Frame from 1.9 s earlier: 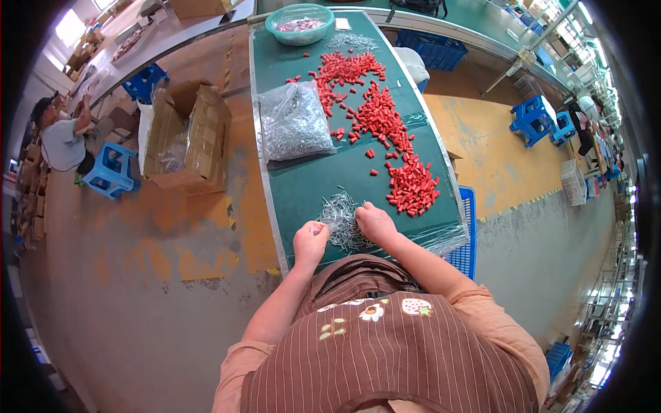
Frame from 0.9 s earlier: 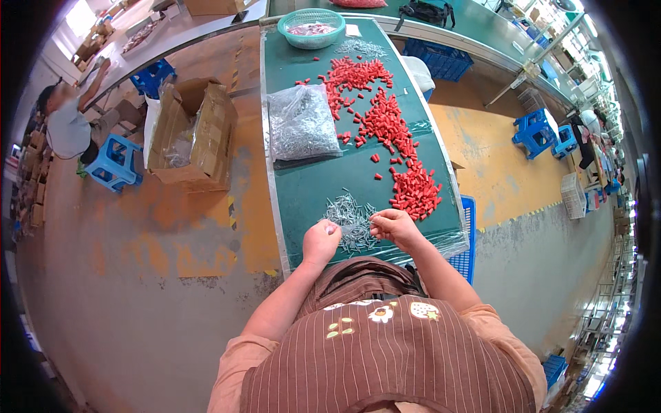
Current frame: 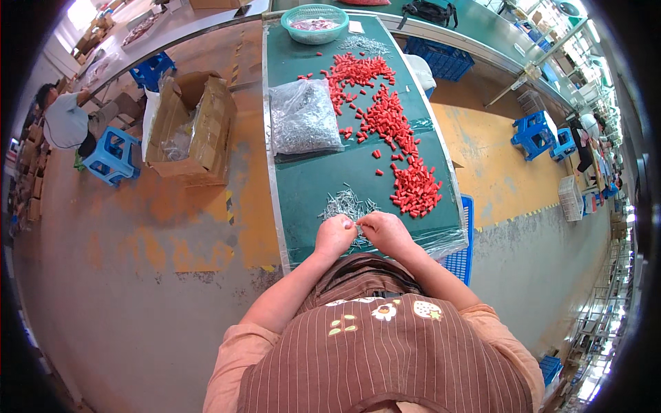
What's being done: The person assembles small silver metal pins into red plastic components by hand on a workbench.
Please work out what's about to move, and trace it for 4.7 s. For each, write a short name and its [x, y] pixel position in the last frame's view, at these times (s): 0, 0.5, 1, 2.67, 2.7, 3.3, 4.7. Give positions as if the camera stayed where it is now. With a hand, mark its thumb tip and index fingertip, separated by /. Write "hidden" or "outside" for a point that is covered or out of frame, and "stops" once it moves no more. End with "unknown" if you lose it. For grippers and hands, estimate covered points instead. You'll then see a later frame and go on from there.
small clear plastic bag: [357, 230] [358, 231] [330, 216] [345, 228] [346, 228] [349, 231] [358, 227]
bunch of small empty zip bags: [347, 224] [348, 224] [315, 213] [332, 223] [333, 224] [337, 226] [347, 221]
few red plastic pieces: hidden hidden hidden [392, 192] [392, 192] [401, 201] [359, 221]
left hand: [353, 228]/[349, 229] [353, 228]/[349, 228] [332, 216]/[327, 218] [345, 223]/[341, 223] [345, 224]/[341, 224] [345, 227]/[343, 228] [353, 221]/[349, 223]
right hand: [365, 227]/[362, 225] [368, 228]/[363, 226] [373, 230]/[372, 226] [394, 210]/[394, 205] [396, 211]/[395, 206] [402, 213]/[404, 209] [367, 225]/[367, 224]

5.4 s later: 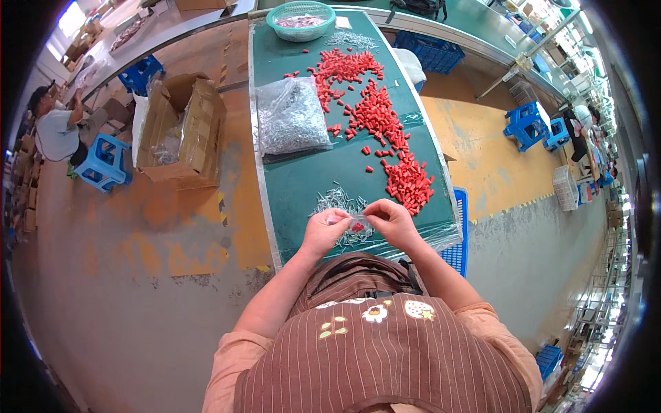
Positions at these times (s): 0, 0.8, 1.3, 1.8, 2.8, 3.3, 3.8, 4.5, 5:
small clear plastic bag: [356, 224] [363, 225] [451, 230] hidden hidden hidden hidden hidden hidden
small clear plastic bag: hidden hidden hidden [357, 223] [361, 230] [357, 234] [356, 233] [345, 230] [340, 232]
bunch of small empty zip bags: [333, 219] [345, 219] [333, 230] [343, 225] [340, 226] [339, 229] [335, 234] [329, 232] [326, 231]
left hand: [352, 222]/[351, 221] [362, 222]/[362, 222] [342, 225]/[345, 214] [358, 227]/[358, 228] [356, 231]/[356, 232] [356, 232]/[352, 233] [351, 234]/[349, 236] [337, 232]/[335, 233] [333, 231]/[332, 232]
right hand: [368, 222]/[367, 217] [370, 224]/[369, 217] [453, 233]/[455, 226] [404, 231]/[404, 221] [371, 226]/[372, 222] [361, 230]/[363, 228] [362, 233]/[366, 231] [365, 221]/[366, 218] [362, 206]/[363, 202]

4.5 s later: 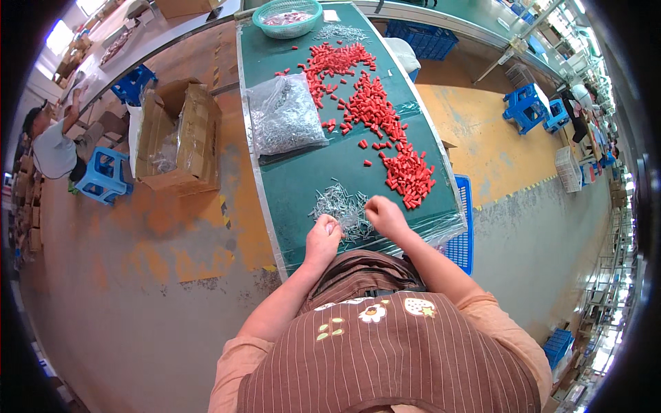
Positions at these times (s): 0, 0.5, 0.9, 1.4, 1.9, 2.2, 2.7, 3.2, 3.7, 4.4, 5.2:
small clear plastic bag: [347, 224] [342, 227] [340, 227] [343, 226] [339, 226] [336, 226] [343, 216] [347, 222] [345, 213] [348, 223] [313, 210]
bunch of small empty zip bags: [330, 227] [327, 227] [326, 225] [329, 224] [326, 224] [324, 225] [332, 215] [336, 215] [328, 210] [338, 220] [298, 210]
pinch of silver metal pins: hidden hidden hidden hidden hidden [355, 198] [348, 206] [345, 215] hidden hidden hidden
few red plastic pieces: hidden hidden hidden hidden hidden hidden hidden hidden hidden [368, 164] [363, 140]
right hand: [367, 214]/[368, 211] [363, 198]/[364, 195] [367, 201]/[368, 198] [366, 197]/[367, 195] [359, 199]/[361, 196] [362, 198]/[363, 195] [353, 212]/[354, 207] [356, 220]/[352, 215] [356, 214]/[354, 210] [376, 179]/[374, 172] [368, 150]/[366, 147]

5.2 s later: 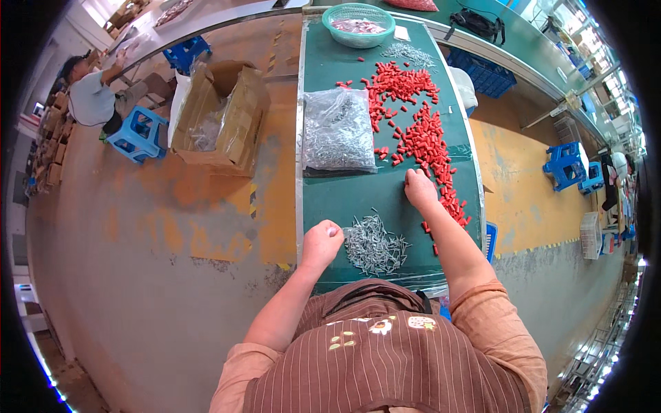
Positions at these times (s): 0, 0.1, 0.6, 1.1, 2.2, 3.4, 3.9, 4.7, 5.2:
small clear plastic bag: [346, 234] [346, 234] [365, 236] [378, 248] [384, 254] [397, 243] [394, 253] [393, 258] [425, 254]
bunch of small empty zip bags: [332, 231] [332, 231] [353, 232] [369, 238] [368, 243] [368, 241] [367, 247] [370, 251] [390, 255]
few red plastic pieces: [409, 173] [406, 180] [386, 225] [378, 242] [384, 256] [395, 243] [394, 251] [394, 257] [424, 257]
left hand: [341, 233]/[337, 234] [341, 233]/[337, 234] [358, 236]/[353, 235] [375, 242]/[369, 242] [382, 249]/[382, 249] [385, 248]/[385, 234] [390, 251]/[391, 248] [389, 254]/[388, 253] [409, 261]/[413, 260]
right hand: [411, 185]/[410, 181] [411, 191]/[410, 188] [387, 230]/[388, 225] [386, 249]/[383, 245] [394, 254]/[395, 250] [409, 241]/[411, 233] [405, 254]/[403, 248] [402, 258]/[403, 255] [436, 252]/[434, 251]

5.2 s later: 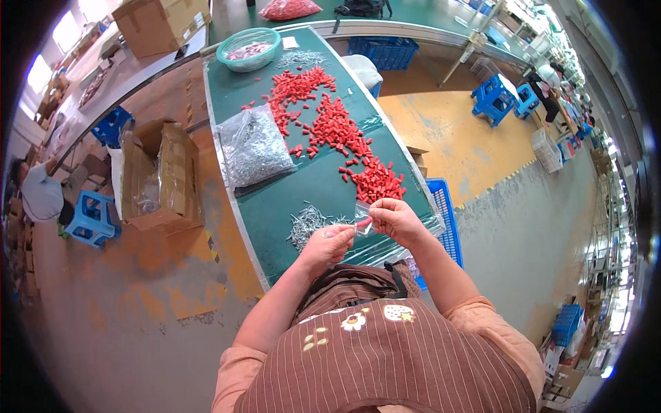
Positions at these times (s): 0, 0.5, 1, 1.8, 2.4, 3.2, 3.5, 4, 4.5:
small clear plastic bag: [364, 219] [445, 221] hidden hidden hidden hidden hidden hidden hidden
small clear plastic bag: hidden hidden [345, 228] [340, 235] [336, 229] [337, 235] [321, 231] [318, 243] [306, 242]
bunch of small empty zip bags: [332, 233] [333, 245] [330, 235] [323, 235] [322, 229] [323, 233] [303, 228] [300, 240] [289, 243]
few red plastic pieces: [364, 222] [445, 223] hidden hidden hidden hidden hidden hidden hidden
left hand: [350, 231]/[357, 230] [341, 239]/[345, 228] [349, 236]/[351, 237] [334, 236]/[334, 233] [335, 230]/[330, 230] [337, 232]/[335, 232] [315, 230]/[314, 230] [315, 241]/[309, 244] [300, 241]/[300, 242]
right hand: [372, 212]/[372, 213] [455, 221]/[455, 219] [387, 231]/[385, 222] [347, 232]/[349, 232] [339, 228]/[343, 225] [339, 240]/[346, 238] [328, 237]/[334, 230] [337, 238]/[339, 235] [335, 230]/[333, 228]

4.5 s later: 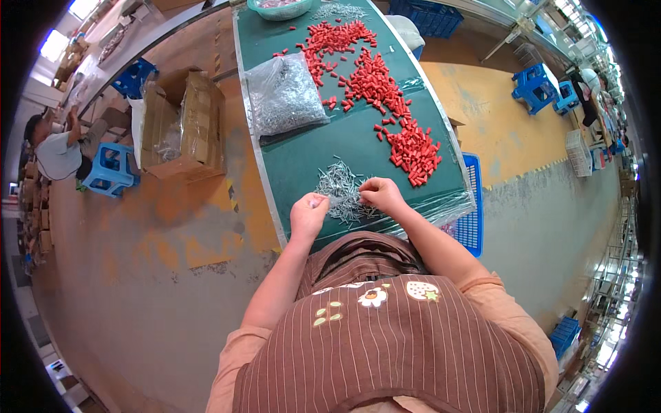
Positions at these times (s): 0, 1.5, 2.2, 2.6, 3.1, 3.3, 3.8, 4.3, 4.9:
small clear plastic bag: [333, 203] [353, 207] [353, 206] [352, 204] [356, 205] [356, 207] [358, 208] [361, 209] [362, 211]
bunch of small empty zip bags: [315, 202] [342, 199] [338, 203] [335, 201] [341, 198] [341, 198] [343, 198] stops
few red plastic pieces: hidden hidden [401, 162] [399, 160] [356, 198] [356, 202] [360, 205] [362, 205] [367, 208]
left hand: [327, 202]/[327, 203] [351, 201]/[347, 203] [345, 203]/[342, 204] [343, 202]/[340, 203] [354, 201]/[352, 203] [355, 202]/[353, 204] [359, 204]/[354, 206] [359, 206]/[353, 209] [363, 205]/[360, 208]
right hand: [364, 195]/[362, 193] [366, 206]/[363, 204] [403, 174]/[401, 167] [400, 171]/[401, 166] [364, 204]/[361, 197] [366, 206]/[362, 201] [371, 208]/[366, 207] [373, 210]/[373, 207] [374, 213]/[368, 210]

